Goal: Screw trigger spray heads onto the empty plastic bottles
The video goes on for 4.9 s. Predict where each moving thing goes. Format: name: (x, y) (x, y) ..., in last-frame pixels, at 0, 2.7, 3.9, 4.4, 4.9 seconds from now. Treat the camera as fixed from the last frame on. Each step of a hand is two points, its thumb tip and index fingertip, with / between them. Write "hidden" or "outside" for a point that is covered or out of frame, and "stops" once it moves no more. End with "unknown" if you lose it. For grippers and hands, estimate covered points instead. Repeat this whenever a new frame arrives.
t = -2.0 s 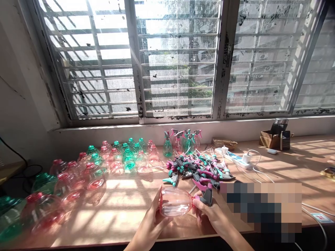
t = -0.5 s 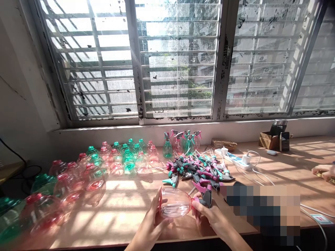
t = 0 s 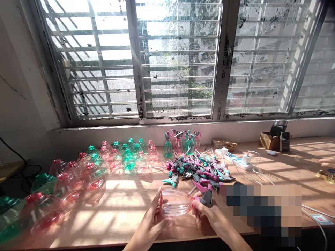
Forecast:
right hand: (194, 201)/(196, 210) (195, 200)/(196, 210) (195, 199)/(196, 201) stops

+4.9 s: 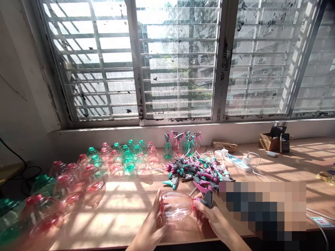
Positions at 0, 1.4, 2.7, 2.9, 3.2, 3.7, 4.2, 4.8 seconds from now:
right hand: (195, 201)/(195, 204) (196, 201)/(196, 204) (196, 201)/(198, 205) (196, 201)/(196, 204) (196, 200)/(197, 205) (196, 201)/(196, 206) (195, 201)/(196, 206) (194, 202)/(197, 211)

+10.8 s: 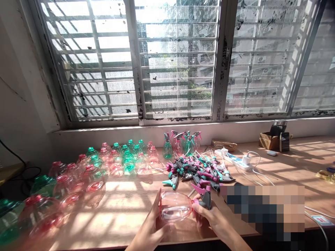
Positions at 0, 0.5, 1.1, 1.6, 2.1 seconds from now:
left hand: (169, 222)/(158, 190) (166, 218)/(157, 189) (167, 219)/(158, 189) (169, 218)/(165, 192) (167, 211)/(166, 194)
right hand: (194, 203)/(195, 210) (193, 204)/(194, 207) (194, 203)/(195, 207) (194, 204)/(196, 207) (192, 207)/(197, 221)

